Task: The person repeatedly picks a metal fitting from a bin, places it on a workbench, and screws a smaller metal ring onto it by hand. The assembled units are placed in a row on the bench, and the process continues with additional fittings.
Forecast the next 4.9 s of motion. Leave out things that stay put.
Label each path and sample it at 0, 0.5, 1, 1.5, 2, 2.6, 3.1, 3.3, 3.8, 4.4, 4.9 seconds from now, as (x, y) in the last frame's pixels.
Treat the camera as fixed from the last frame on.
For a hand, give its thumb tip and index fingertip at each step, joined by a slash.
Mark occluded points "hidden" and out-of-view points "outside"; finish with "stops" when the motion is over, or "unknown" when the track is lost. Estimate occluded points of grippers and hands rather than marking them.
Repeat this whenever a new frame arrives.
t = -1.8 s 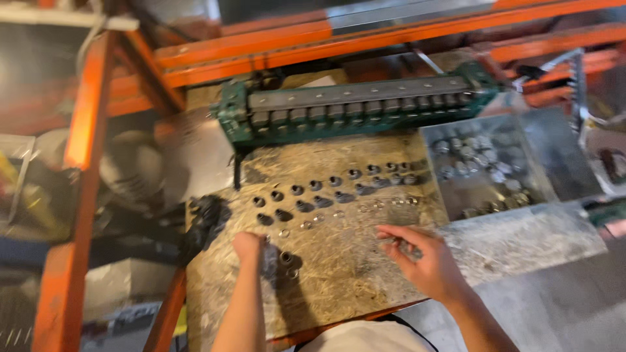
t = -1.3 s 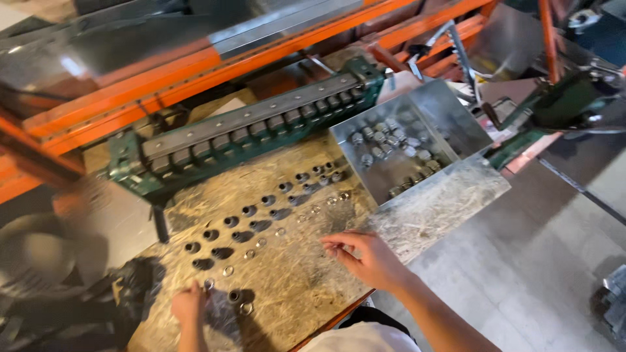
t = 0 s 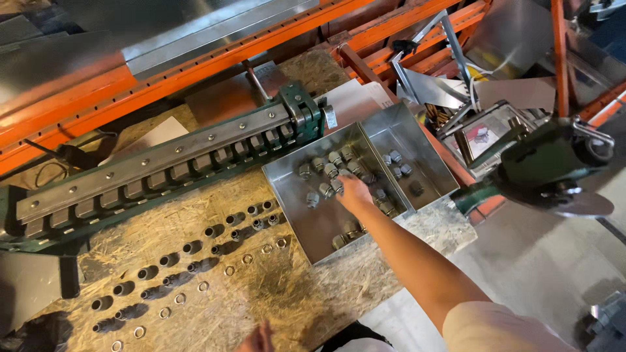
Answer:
grey threaded fitting body: (340, 188) (337, 184) (254, 231) outside outside outside outside outside outside outside outside
grey domed cap nut: (336, 183) (334, 183) (233, 240) outside outside outside outside outside outside outside outside
left hand: (266, 320)/(276, 332) (276, 313)/(278, 327) (245, 290)/(222, 251) outside outside outside outside outside outside outside outside
right hand: (337, 195)/(338, 176) (334, 191)/(334, 178) (257, 240)/(257, 218) outside/(124, 327) outside outside outside/(123, 343) outside/(115, 347) outside/(120, 344) outside/(108, 349) outside

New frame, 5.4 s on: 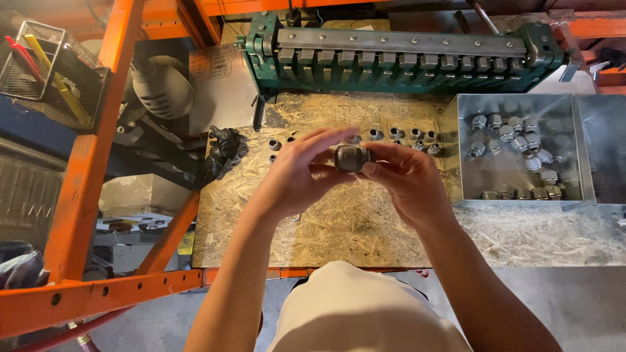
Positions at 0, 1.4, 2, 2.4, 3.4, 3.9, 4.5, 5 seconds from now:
grey threaded fitting body: (358, 158) (361, 154) (347, 163) (350, 185) (307, 179) (280, 174) (287, 171) (294, 171)
grey domed cap nut: (346, 158) (333, 151) (242, 146) (251, 155) (253, 145) stops
thin silver lock ring: (367, 157) (375, 154) (359, 164) (364, 188) (319, 177) (291, 171) (300, 170) (307, 169)
left hand: (351, 178)/(358, 126) (345, 169)/(346, 135) (257, 154)/(245, 135) (254, 160)/(253, 158) (311, 194)/(310, 158) (285, 181)/(280, 160) (292, 178)/(290, 156) (300, 179)/(294, 159)
right hand: (366, 169)/(366, 150) (371, 163)/(373, 142) (360, 174)/(362, 153) (364, 201)/(367, 179) (320, 187)/(325, 169) (293, 173)/(290, 158) (304, 171)/(301, 159) (321, 167)/(318, 149)

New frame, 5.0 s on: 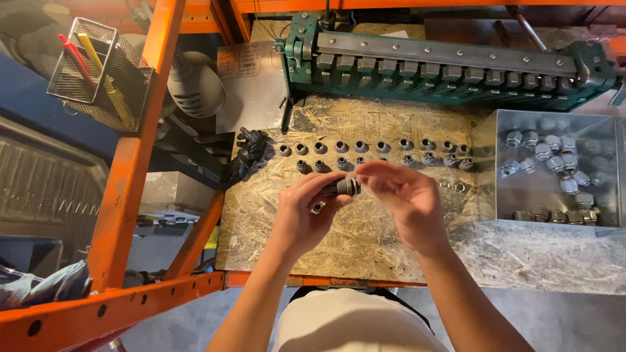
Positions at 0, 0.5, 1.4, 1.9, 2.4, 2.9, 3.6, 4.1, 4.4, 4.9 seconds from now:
grey threaded fitting body: (342, 187) (346, 188) (343, 186) (342, 189) (338, 193) (337, 197) (276, 174) (284, 167) stops
thin silver lock ring: (356, 186) (360, 187) (357, 186) (357, 188) (353, 192) (356, 195) (379, 195) (374, 199) (354, 197) (284, 188)
left hand: (347, 195)/(344, 174) (351, 196)/(347, 176) (348, 188)/(347, 176) (347, 190)/(344, 180) (342, 188)/(345, 186) (338, 198)/(342, 187) (283, 179)/(277, 169) (292, 172)/(280, 157) (328, 193)/(337, 202) (283, 184)/(281, 185)
right hand: (370, 185)/(368, 166) (378, 184)/(368, 174) (356, 195)/(354, 177) (354, 208)/(354, 166) (353, 204)/(347, 182) (358, 198)/(355, 186) (378, 209)/(380, 194) (374, 218)/(374, 204) (358, 216)/(360, 206) (340, 222)/(338, 208)

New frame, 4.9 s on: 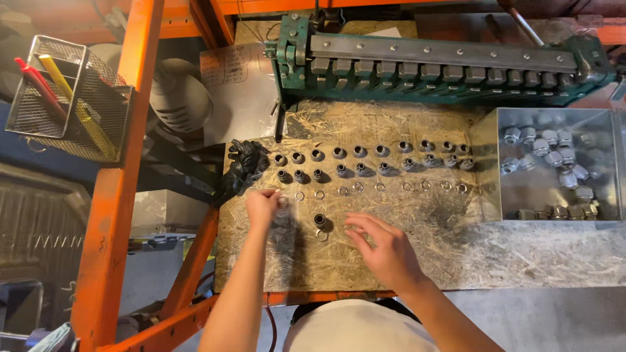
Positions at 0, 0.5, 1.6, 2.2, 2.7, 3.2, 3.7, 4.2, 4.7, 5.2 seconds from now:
grey threaded fitting body: hidden hidden hidden hidden hidden (544, 164) (539, 164) (520, 164) stops
grey domed cap nut: hidden hidden hidden hidden hidden (535, 159) (530, 163) (510, 165) (504, 167) (505, 166)
thin silver lock ring: hidden hidden hidden hidden hidden hidden (549, 166) (522, 162) (519, 162) (515, 163)
left hand: (279, 193)/(277, 194) (280, 195)/(277, 198) (349, 249)/(342, 263) (380, 255)/(374, 268) (379, 264)/(374, 277) (386, 257)/(376, 240) (525, 185)/(517, 152) (516, 179)/(524, 148) (523, 198)/(543, 148) (524, 163)/(506, 139)
right hand: (347, 237)/(344, 223) (388, 248)/(385, 243) (492, 233)/(487, 232) (549, 188)/(546, 181) (518, 165)/(526, 161) (540, 167)/(543, 161) (535, 184)/(541, 146) (516, 177)/(519, 148) (503, 178)/(506, 155) (506, 178)/(507, 155)

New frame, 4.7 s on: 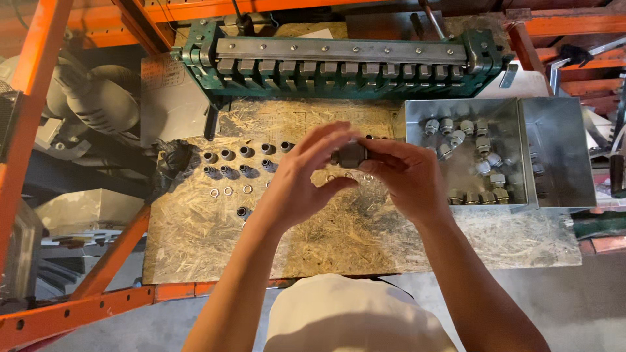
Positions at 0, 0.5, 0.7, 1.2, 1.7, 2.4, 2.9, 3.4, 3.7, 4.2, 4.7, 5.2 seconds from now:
grey threaded fitting body: (359, 154) (358, 154) (363, 152) (385, 161) (391, 162) (391, 130) (386, 138) (400, 147) (441, 164) (462, 198) (416, 193) (376, 188)
grey domed cap nut: (349, 154) (347, 154) (352, 152) (375, 160) (382, 162) (380, 128) (375, 136) (353, 152) (369, 189) (378, 197) hidden hidden
thin silver lock ring: (369, 150) (371, 151) (372, 152) (393, 161) (398, 162) (399, 131) (394, 138) (416, 148) (455, 168) (477, 204) (428, 192) (382, 189)
left hand: (354, 181)/(356, 135) (338, 148)/(340, 128) (354, 169)/(356, 114) (385, 161)/(381, 160) (388, 156)/(385, 152) (385, 128)/(387, 121) (377, 133)/(378, 133) (374, 155)/(374, 144) (366, 194)/(371, 186) (378, 204)/(378, 192) (426, 207)/(428, 183) (385, 182)/(378, 180)
right hand: (362, 165)/(366, 144) (360, 165)/(362, 144) (371, 161)/(374, 143) (384, 170)/(390, 148) (396, 179)/(403, 154) (382, 141)/(391, 118) (385, 148)/(388, 129) (408, 157)/(417, 135) (451, 172)/(457, 156) (473, 207)/(478, 193) (417, 201)/(423, 183) (380, 192)/(381, 179)

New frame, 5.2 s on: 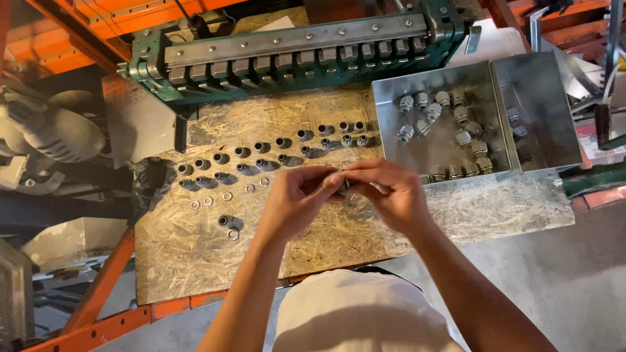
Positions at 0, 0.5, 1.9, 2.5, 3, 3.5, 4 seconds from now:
grey threaded fitting body: (340, 183) (333, 172) (326, 179) (329, 185) (328, 182) (324, 177) (360, 206)
thin silver lock ring: (347, 183) (346, 172) (340, 177) (344, 182) (345, 181) (361, 174) (451, 189)
left hand: (346, 177)/(344, 173) (341, 183)/(333, 157) (337, 189)/(329, 167) (337, 195)/(331, 171) (335, 196)/(330, 167) (328, 188)/(325, 167) (364, 213)/(363, 202)
right hand: (346, 186)/(344, 172) (352, 168)/(344, 153) (338, 183)/(329, 168) (346, 190)/(336, 174) (345, 198)/(337, 162) (366, 188)/(359, 169) (444, 203)/(452, 174)

